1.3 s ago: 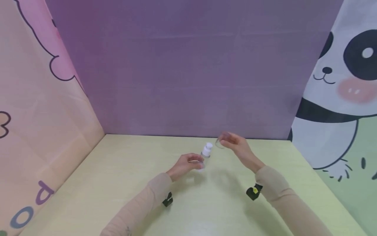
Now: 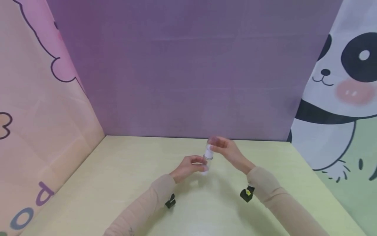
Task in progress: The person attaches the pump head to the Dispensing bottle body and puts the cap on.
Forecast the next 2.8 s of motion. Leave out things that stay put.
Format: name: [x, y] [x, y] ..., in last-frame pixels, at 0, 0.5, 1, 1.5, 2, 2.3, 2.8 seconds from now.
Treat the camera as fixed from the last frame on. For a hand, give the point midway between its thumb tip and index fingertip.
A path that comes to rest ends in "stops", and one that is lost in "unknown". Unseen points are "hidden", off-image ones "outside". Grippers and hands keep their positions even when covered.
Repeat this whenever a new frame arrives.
small clear dispensing bottle with white pump: [207, 159] [207, 157] [207, 155] [207, 153] [208, 152] [208, 153] [206, 157]
left hand: [207, 164] [207, 162] [209, 160] [209, 158] [210, 156] [209, 158] [207, 162]

